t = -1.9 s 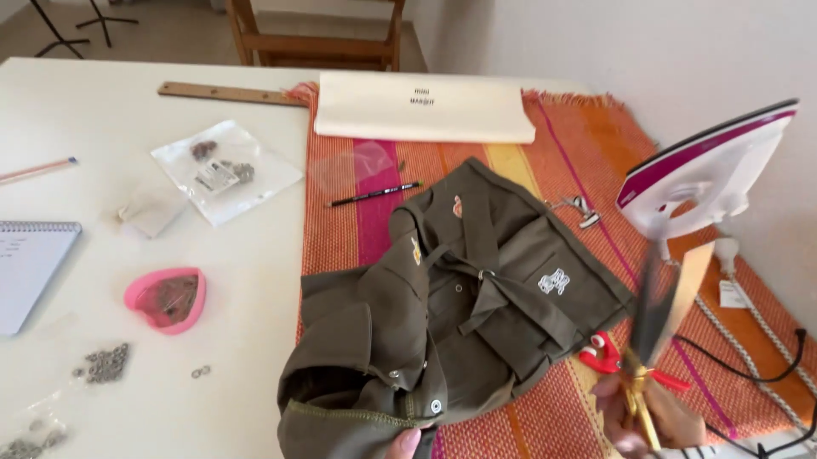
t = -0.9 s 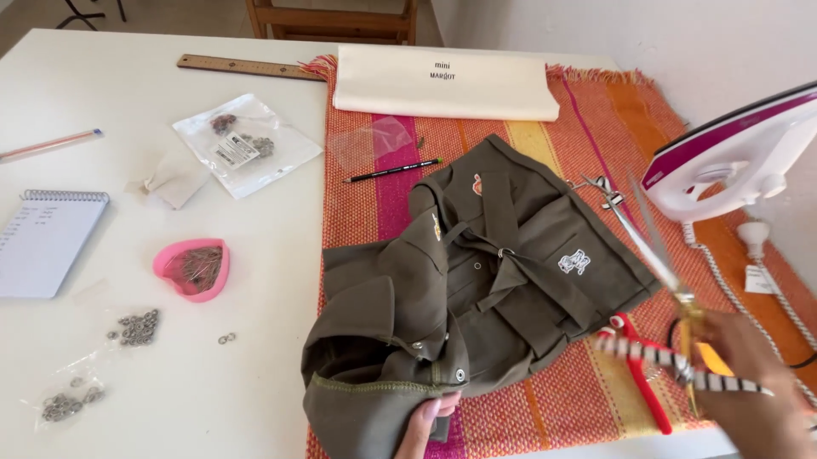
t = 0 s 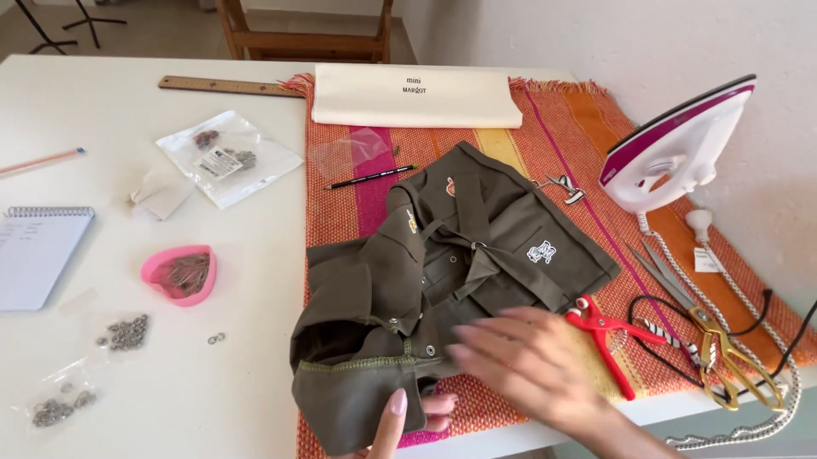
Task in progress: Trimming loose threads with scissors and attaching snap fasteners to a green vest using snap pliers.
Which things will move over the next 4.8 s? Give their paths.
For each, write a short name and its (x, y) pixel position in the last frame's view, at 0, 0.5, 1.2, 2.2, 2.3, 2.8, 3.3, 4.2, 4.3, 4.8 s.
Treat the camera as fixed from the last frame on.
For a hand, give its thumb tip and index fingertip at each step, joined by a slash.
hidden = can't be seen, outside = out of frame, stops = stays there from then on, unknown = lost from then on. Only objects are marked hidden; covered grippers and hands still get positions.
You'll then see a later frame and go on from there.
right hand: (488, 372)/(463, 352) (437, 386)/(429, 371) (461, 385)/(443, 376) (441, 363)/(451, 365) (440, 365)/(449, 367) (426, 365)/(423, 358) (427, 363)/(425, 358) (419, 366)/(417, 361) (415, 363)/(416, 359) (407, 361)/(407, 351)

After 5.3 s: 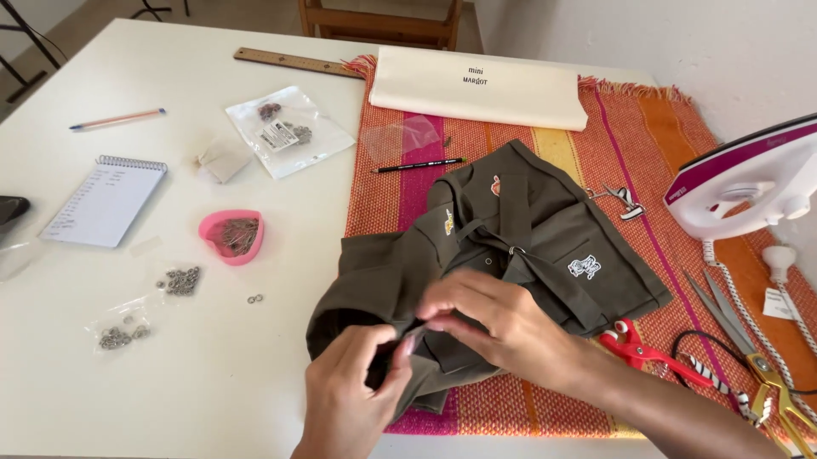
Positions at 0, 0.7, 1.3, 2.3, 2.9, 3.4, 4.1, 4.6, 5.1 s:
olive green vest: (485, 265) (483, 268) (481, 295) (497, 290) (474, 288) (493, 292) (470, 283) (474, 276) (471, 271)
left hand: (406, 340)/(396, 339) (378, 335)/(376, 318) (419, 395)/(362, 357) (383, 390)/(385, 384) (401, 381)/(392, 366) (380, 370)/(337, 387) (352, 343)/(361, 326) (321, 271)/(309, 284) (351, 326)/(339, 332)
right hand: (428, 335)/(418, 316) (388, 354)/(353, 312) (415, 280)/(370, 290) (376, 281)/(384, 293) (456, 267)/(474, 274) (408, 317)/(370, 287) (468, 415)/(462, 380) (380, 434)/(332, 413) (388, 445)/(341, 420)

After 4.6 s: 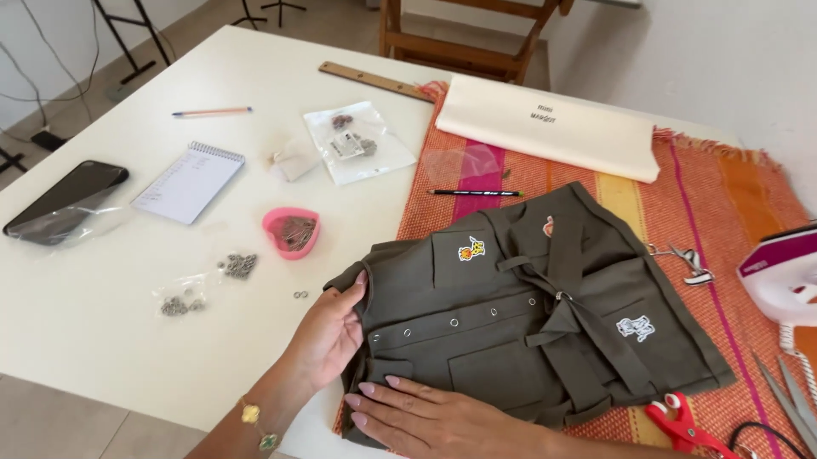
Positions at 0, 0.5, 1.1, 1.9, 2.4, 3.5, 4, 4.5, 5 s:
left hand: (366, 279)/(354, 289) (387, 338)/(373, 341) (390, 375)/(372, 385) (389, 338)/(348, 364) (385, 339)/(343, 366) (380, 338)/(347, 369) (391, 344)/(357, 370) (387, 347)/(353, 376) (384, 348)/(348, 378)
right hand: (398, 451)/(356, 419) outside/(365, 428) outside/(368, 429) (418, 436)/(397, 395) (435, 354)/(435, 317) (405, 340)/(413, 328) (409, 338)/(425, 329) (434, 329)/(443, 317) (476, 315)/(487, 308)

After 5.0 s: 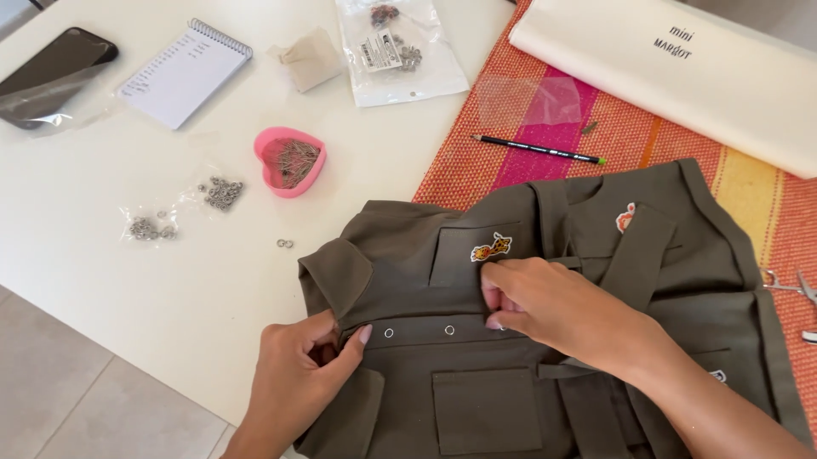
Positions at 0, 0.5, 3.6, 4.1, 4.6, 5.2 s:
olive green vest: (543, 325) (518, 327) (506, 367) (506, 367) (526, 333) (514, 331)
right hand: (489, 321)/(506, 318) (533, 321)/(546, 314) unknown

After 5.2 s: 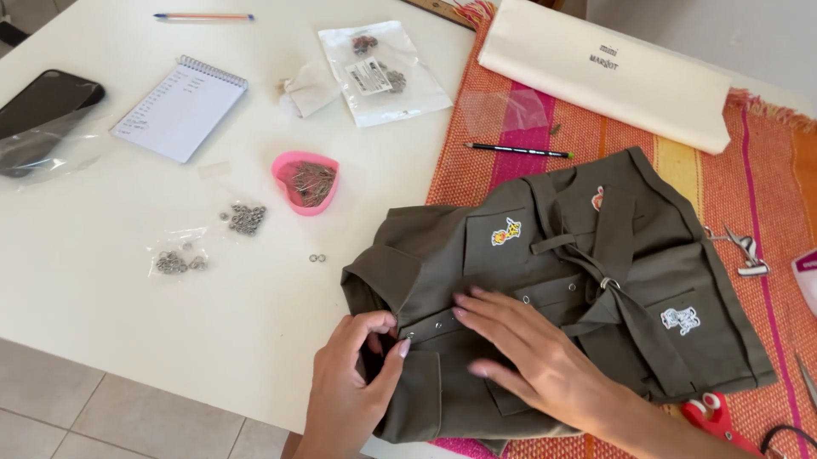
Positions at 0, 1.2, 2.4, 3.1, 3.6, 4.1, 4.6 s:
olive green vest: (543, 296) (534, 304) (537, 304) (537, 302) (516, 299) (537, 302) (565, 307)
red snap pliers: (715, 422) (715, 422) (715, 422) (715, 422) (715, 422) outside (459, 389)
left hand: (404, 343)/(398, 330) (428, 315)/(367, 330) (424, 340)/(383, 341) (423, 341)/(395, 350) (404, 330)/(395, 330) unknown
right hand: (467, 367)/(454, 313) (418, 325)/(442, 346) (465, 348)/(465, 351) (471, 359)/(474, 364) (714, 455)/(718, 430) outside/(760, 429) (461, 418)/(424, 428)

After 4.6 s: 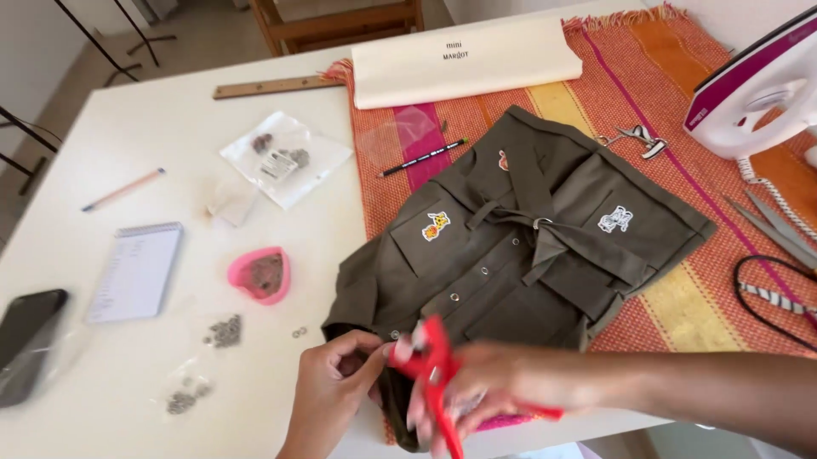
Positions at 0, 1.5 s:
right hand: (442, 390)/(423, 416) (406, 373)/(450, 399)

